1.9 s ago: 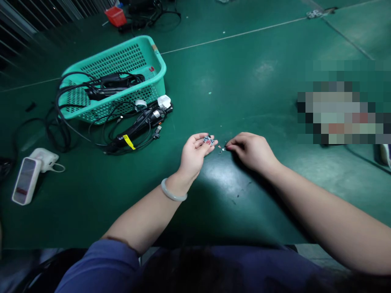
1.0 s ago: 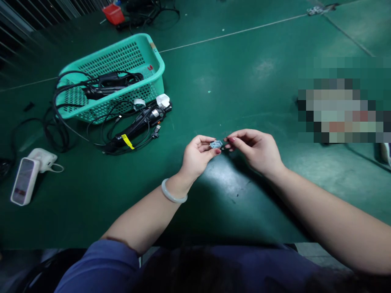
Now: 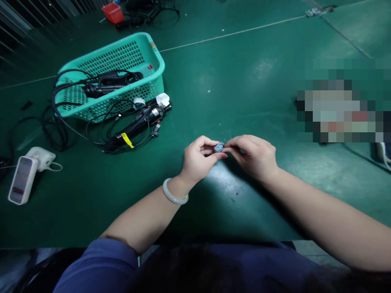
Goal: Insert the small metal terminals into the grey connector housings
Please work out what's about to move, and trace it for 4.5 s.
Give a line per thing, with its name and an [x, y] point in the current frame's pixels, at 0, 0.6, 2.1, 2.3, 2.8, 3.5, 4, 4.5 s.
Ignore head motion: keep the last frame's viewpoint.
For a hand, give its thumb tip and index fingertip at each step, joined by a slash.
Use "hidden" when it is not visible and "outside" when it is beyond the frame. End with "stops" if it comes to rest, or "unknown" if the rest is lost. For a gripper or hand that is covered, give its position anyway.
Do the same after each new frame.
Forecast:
grey connector housing: [219, 147] [209, 139] [211, 141] [212, 141] [226, 154] [226, 154] [210, 139] [212, 141]
left hand: [230, 157]/[217, 145] [215, 140]/[207, 137] [217, 142]/[210, 136] [218, 143]/[210, 136] [231, 154]/[229, 150] [229, 153]/[228, 148] [215, 139]/[209, 137] [218, 142]/[210, 137]
right hand: [224, 147]/[223, 149] [220, 150]/[218, 151] [219, 143]/[221, 146] [224, 141]/[223, 145] [232, 147]/[230, 154] [232, 144]/[228, 151] [222, 145]/[221, 149] [224, 137]/[216, 136]

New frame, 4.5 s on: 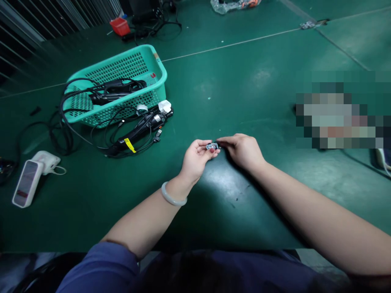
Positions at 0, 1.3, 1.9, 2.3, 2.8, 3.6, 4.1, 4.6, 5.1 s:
grey connector housing: [212, 146] [212, 148] [217, 151] [217, 152] [205, 141] [162, 163] [163, 157] [207, 142] [208, 147]
rectangular metal loop terminal: hidden [223, 149] [224, 149] [220, 151] hidden hidden hidden [235, 166] [235, 166]
left hand: [218, 147]/[210, 143] [219, 148]/[210, 144] [225, 155]/[214, 148] [225, 156]/[215, 148] [207, 142]/[205, 137] [166, 164]/[162, 158] [161, 155]/[165, 153] [205, 138]/[210, 135] [206, 143]/[211, 140]
right hand: [224, 143]/[216, 141] [230, 147]/[229, 149] [230, 144]/[230, 148] [226, 147]/[223, 152] [229, 138]/[228, 140] [229, 139]/[228, 141] [229, 140]/[228, 143] [229, 147]/[224, 146] [215, 162]/[213, 161]

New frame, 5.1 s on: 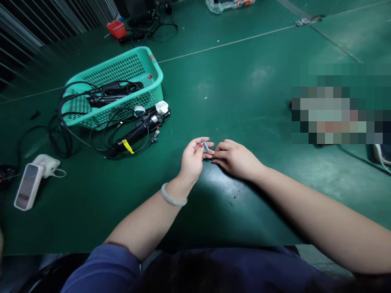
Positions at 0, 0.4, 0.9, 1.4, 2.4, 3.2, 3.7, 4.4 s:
grey connector housing: [205, 146] [210, 145] [218, 148] [220, 152] [209, 144] [220, 154] [207, 143] [220, 153]
left hand: [203, 142]/[208, 139] [211, 147]/[214, 137] [220, 152]/[222, 140] [223, 155]/[224, 142] [212, 145]/[211, 136] [225, 154]/[222, 148] [207, 144]/[208, 137] [225, 156]/[218, 148]
right hand: [212, 161]/[211, 160] [226, 144]/[219, 141] [222, 145]/[222, 145] [222, 148]/[221, 150] [223, 149]/[222, 152] [225, 151]/[222, 158] [234, 146]/[232, 146] [230, 142]/[228, 149]

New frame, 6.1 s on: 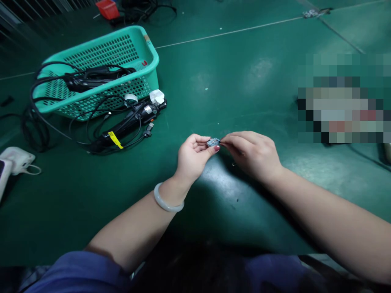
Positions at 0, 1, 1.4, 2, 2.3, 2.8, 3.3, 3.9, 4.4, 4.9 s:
grey connector housing: [213, 142] [212, 142] [212, 141] [213, 142] [214, 143] [217, 146] [217, 146] [166, 146] [147, 164] [142, 161]
rectangular metal loop terminal: hidden hidden hidden [222, 147] [222, 146] [223, 145] hidden hidden hidden [211, 162]
small flat metal terminal: hidden [228, 157] hidden hidden hidden hidden hidden hidden hidden [222, 169]
left hand: [222, 146]/[209, 141] [220, 146]/[209, 139] [220, 146]/[210, 139] [219, 146]/[209, 139] [219, 147]/[210, 139] [223, 152]/[215, 142] [222, 150]/[214, 141] [163, 145]/[162, 139] [153, 167]/[151, 160] [144, 165]/[145, 156]
right hand: [224, 144]/[220, 145] [232, 152]/[230, 158] [232, 145]/[221, 150] [228, 146]/[224, 145] [229, 144]/[226, 146] [230, 140]/[226, 146] [228, 139]/[223, 141] [234, 131]/[228, 133] [232, 134]/[227, 137] [231, 135]/[226, 138]

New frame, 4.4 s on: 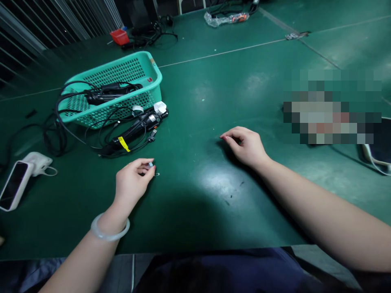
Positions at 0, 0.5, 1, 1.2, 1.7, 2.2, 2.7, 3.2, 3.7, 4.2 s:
grey connector housing: [151, 164] [147, 162] [201, 137] [197, 132] [206, 144] [202, 143] [209, 147] stops
left hand: [156, 167]/[154, 161] [148, 165]/[149, 157] [204, 136]/[207, 133] [197, 131]/[201, 126] [205, 141]/[208, 137] [202, 141]/[205, 137] [211, 144]/[212, 138] [217, 151]/[214, 135] stops
right hand: [225, 137]/[221, 140] [224, 138]/[220, 141] [223, 140]/[218, 143] [221, 144]/[215, 143] [226, 143]/[216, 142] [214, 151]/[211, 153] [216, 144]/[216, 142] [212, 146]/[215, 144] [215, 143]/[215, 143] [214, 146]/[214, 146]

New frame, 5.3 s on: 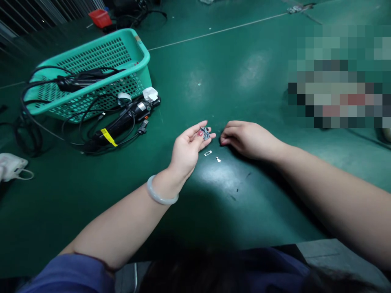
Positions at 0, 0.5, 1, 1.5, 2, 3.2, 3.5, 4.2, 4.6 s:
grey connector housing: [205, 133] [214, 141] [215, 143] [203, 128] [208, 130] [210, 131] [209, 131] [204, 127] [213, 135]
small flat metal terminal: [218, 160] [218, 160] [218, 160] [218, 160] [218, 160] [218, 160] [218, 160] [217, 158] [218, 134]
left hand: [205, 132]/[208, 122] [216, 139]/[221, 132] [217, 139]/[220, 133] [200, 127]/[199, 124] [212, 134]/[207, 126] [216, 133]/[207, 129] [215, 133]/[206, 128] [206, 129]/[200, 124] [221, 140]/[210, 133]
right hand: [223, 140]/[222, 145] [219, 139]/[217, 145] [218, 137]/[216, 141] [213, 136]/[210, 135] [223, 127]/[221, 129] [217, 128]/[219, 130] [219, 131]/[217, 132] [218, 159]/[215, 158] [228, 131]/[220, 135]

